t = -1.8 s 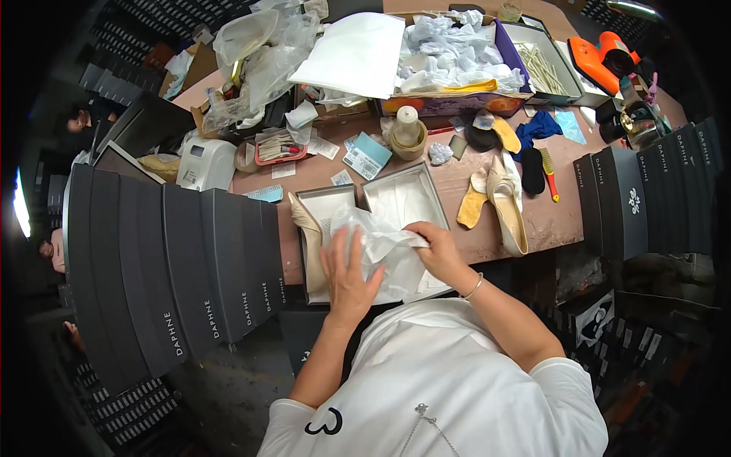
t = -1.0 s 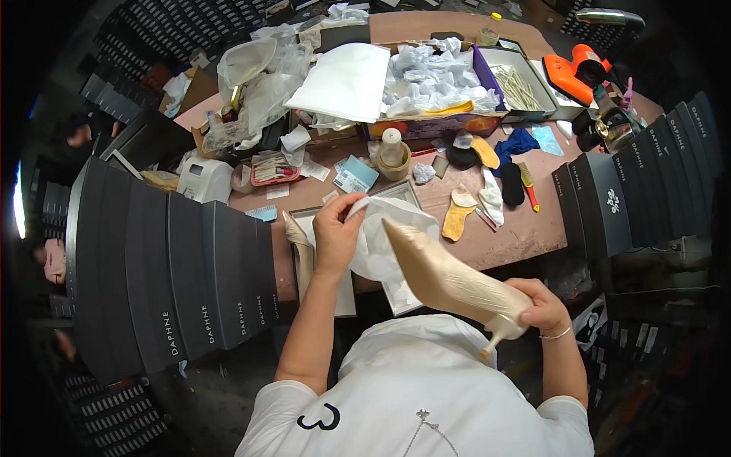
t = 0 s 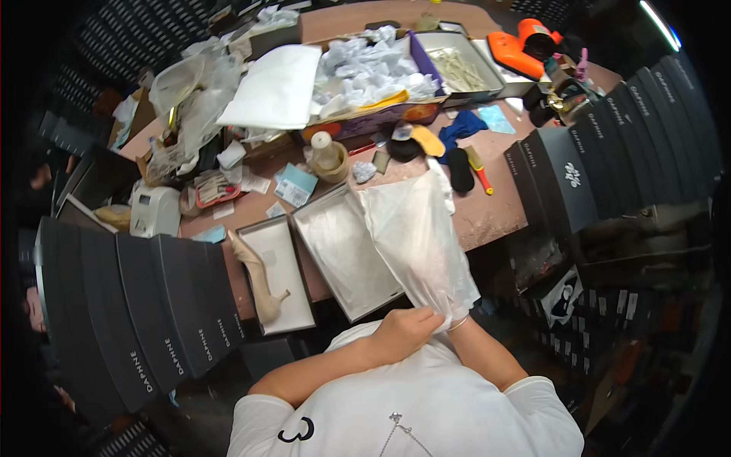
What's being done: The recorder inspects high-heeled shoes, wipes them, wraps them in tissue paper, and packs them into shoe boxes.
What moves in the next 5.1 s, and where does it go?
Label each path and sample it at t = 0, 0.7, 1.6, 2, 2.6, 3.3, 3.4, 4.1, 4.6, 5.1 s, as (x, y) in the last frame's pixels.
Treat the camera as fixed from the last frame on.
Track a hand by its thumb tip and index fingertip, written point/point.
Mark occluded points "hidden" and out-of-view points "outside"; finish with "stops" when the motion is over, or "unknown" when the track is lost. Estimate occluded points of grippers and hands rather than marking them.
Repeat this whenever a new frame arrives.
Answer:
beige high-heeled shoe: (256, 278) (256, 278) (256, 278) (260, 264) (333, 262) hidden hidden hidden hidden hidden
white shoe dust bag: (420, 246) (423, 210) stops
white shoe dust bag: (345, 251) (348, 250) (272, 347) (259, 377) (235, 274) (253, 262) (255, 252) (219, 285) (442, 244) (452, 201)
white tissue paper sheet: hidden hidden hidden (344, 244) (344, 244) (344, 244) (344, 244) (344, 244) (342, 255) (369, 207)
left hand: (428, 328)/(444, 311) (325, 230)/(330, 225) (258, 363)/(248, 351) (243, 386)/(237, 382) (223, 278)/(214, 267) (294, 315)/(293, 291) (306, 322)/(306, 300) (232, 318)/(227, 301) (334, 280)/(335, 258) (333, 209)/(325, 194)
right hand: (409, 275)/(411, 250) (401, 277)/(406, 253) (263, 319)/(277, 324) (286, 329)/(266, 304) (390, 274)/(358, 253) (332, 257)/(305, 249) (313, 259)/(297, 243) (298, 331)/(281, 295) (463, 249)/(445, 238) (448, 213)/(444, 195)

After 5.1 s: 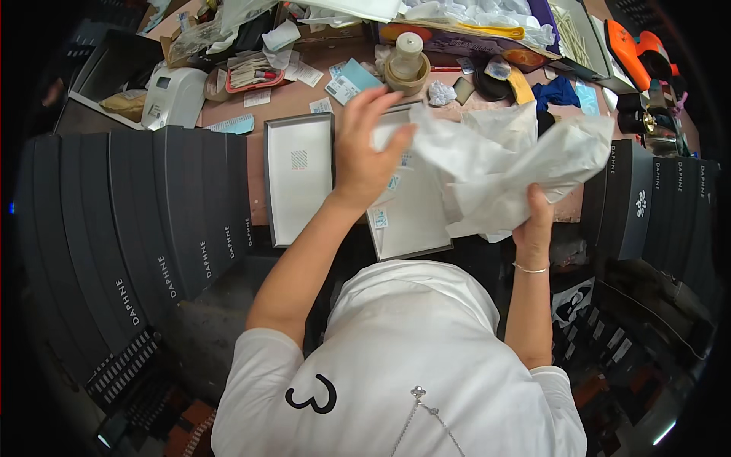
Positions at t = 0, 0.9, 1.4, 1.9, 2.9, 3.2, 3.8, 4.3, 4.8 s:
white shoe dust bag: (505, 126) (505, 126) (505, 126) (505, 126) (520, 174) (529, 212) (329, 232) (375, 225) (395, 176)
white shoe dust bag: (543, 177) (563, 195) (384, 174) (376, 176) hidden hidden hidden hidden hidden
white tissue paper sheet: (451, 146) (433, 179) (418, 185) (397, 194) (441, 200) (447, 218) (447, 218) (447, 218) (439, 162)
left hand: (402, 132)/(397, 109) (351, 172)/(357, 170) (312, 164)/(316, 164) (323, 177)/(330, 174) (411, 183)/(413, 168) (425, 133)/(438, 136) (370, 252)/(384, 234) (343, 191)/(331, 146) (415, 169)/(405, 157)
right hand: (533, 187)/(528, 160) (562, 201)/(566, 192) (390, 210)/(395, 190) (381, 225)/(392, 191) (532, 187)/(531, 176) (553, 141)/(558, 131) (265, 356)/(267, 343) (405, 277)/(410, 218) (449, 200)/(471, 174)

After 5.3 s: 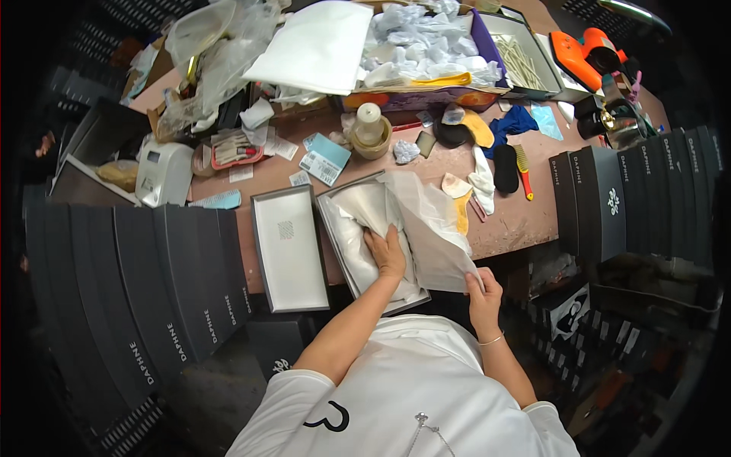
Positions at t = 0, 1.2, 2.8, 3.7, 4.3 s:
white tissue paper sheet: (428, 232) (380, 235) hidden hidden hidden
gray shoe box base: (372, 246) (372, 246) (374, 262) (617, 225) (617, 225)
gray box lid with floral logo: (290, 249) (290, 249) (373, 246) (641, 219) (641, 219)
left hand: (394, 227)/(374, 220) (404, 314)/(400, 295) (342, 260)/(344, 256) outside/(187, 448) (91, 380)/(66, 350)
right hand: (462, 279)/(462, 279) (345, 225)/(344, 211) (392, 257)/(403, 228) (554, 240)/(572, 206) (121, 319)/(136, 217)

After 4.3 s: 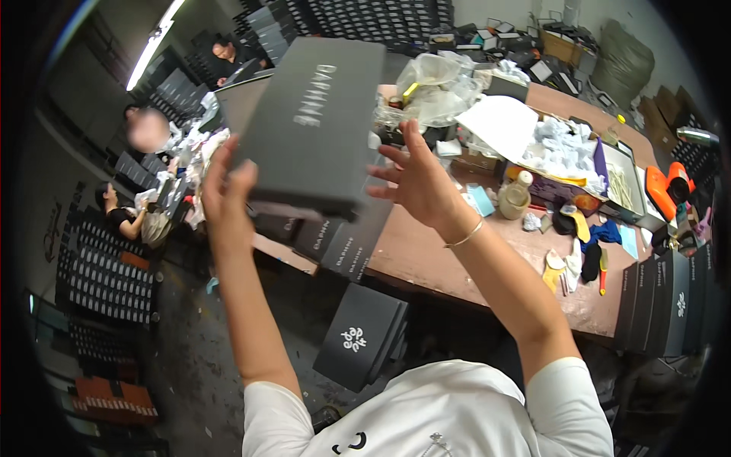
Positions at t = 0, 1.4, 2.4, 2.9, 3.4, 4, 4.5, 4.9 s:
gray shoe box base with label: (303, 154) (477, 275) (458, 266) (462, 268) (475, 322) (517, 309) (508, 307) (503, 321)
gray DAPHNE box lid: (318, 109) (469, 241) (449, 245) (450, 256) (486, 274) (517, 258) (511, 257) (509, 265)
left hand: (255, 170)/(246, 141) (439, 254)/(459, 272) (421, 265)/(454, 277) (413, 293)/(443, 292) (467, 300)/(458, 289) (497, 278)/(494, 279) (486, 270)/(488, 283) (488, 281)/(481, 281)
right hand: (393, 148)/(398, 133) (521, 262)/(507, 255) (549, 257)/(528, 246) (544, 273)/(528, 265) (509, 303)/(503, 305) (566, 279)/(551, 270) (560, 273)/(543, 265) (539, 285)/(540, 278)

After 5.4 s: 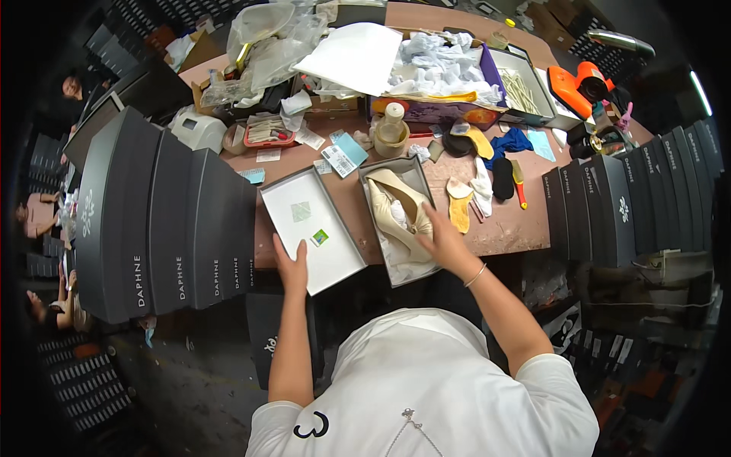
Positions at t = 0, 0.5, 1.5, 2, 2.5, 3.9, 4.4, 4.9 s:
gray shoe box base with label: (403, 223) (402, 223) (402, 221) (407, 220) (401, 227) (435, 201) (434, 195) (425, 203)
cream high-heeled shoe: (405, 206) (407, 211) (457, 183) stops
cream high-heeled shoe with stuffing: (391, 223) (391, 223) (388, 222) (489, 165) (497, 169) (346, 171) stops
crumpled white wrapping tissue: (409, 265) (409, 265) (409, 265) (409, 265) (402, 223) (318, 144) (326, 144) (326, 144)
left hand: (303, 242)/(282, 232) (416, 287)/(406, 280) (395, 278)/(377, 254) (403, 272)/(387, 241) (402, 242)/(411, 232) (324, 175)/(306, 164) (401, 216)/(410, 210) (402, 258)/(382, 219)
right hand: (416, 238)/(423, 205) (427, 196)/(423, 188) (397, 251)/(400, 208) (484, 188)/(495, 153) (493, 193)/(507, 159) (463, 228)/(449, 223) (484, 222)/(460, 215) (450, 251)/(446, 226)

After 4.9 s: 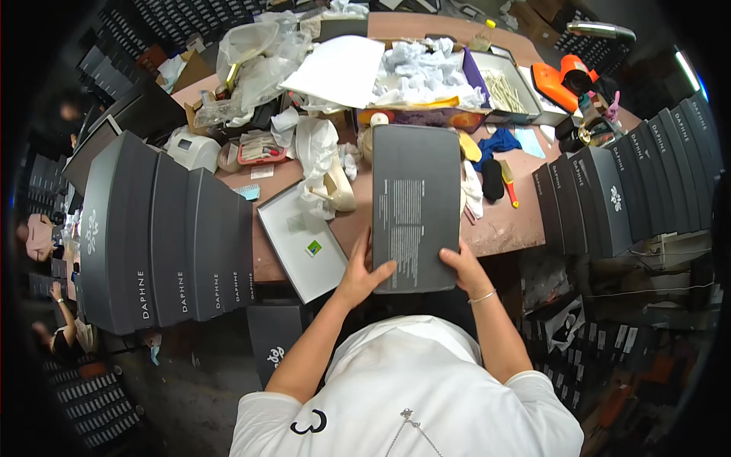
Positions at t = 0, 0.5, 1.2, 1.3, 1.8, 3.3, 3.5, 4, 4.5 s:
gray shoe box base with label: (416, 208) (374, 243) (386, 256) (391, 260) (359, 245) (408, 232) (409, 226) (429, 256) (430, 255)
left hand: (394, 263)/(373, 227) (352, 270)/(339, 242) (345, 254)/(347, 231) (349, 254)/(350, 233) (292, 229)/(298, 215) (380, 230)/(377, 186) (373, 236)/(367, 187) (432, 268)/(414, 217) (436, 266)/(420, 217)
right hand: (441, 253)/(437, 229) (408, 271)/(413, 215) (403, 297)/(434, 228) (405, 300)/(438, 230) (416, 256)/(416, 249) (438, 256)/(440, 202) (439, 224)/(443, 185) (441, 226)/(440, 194) (443, 222)/(432, 206)

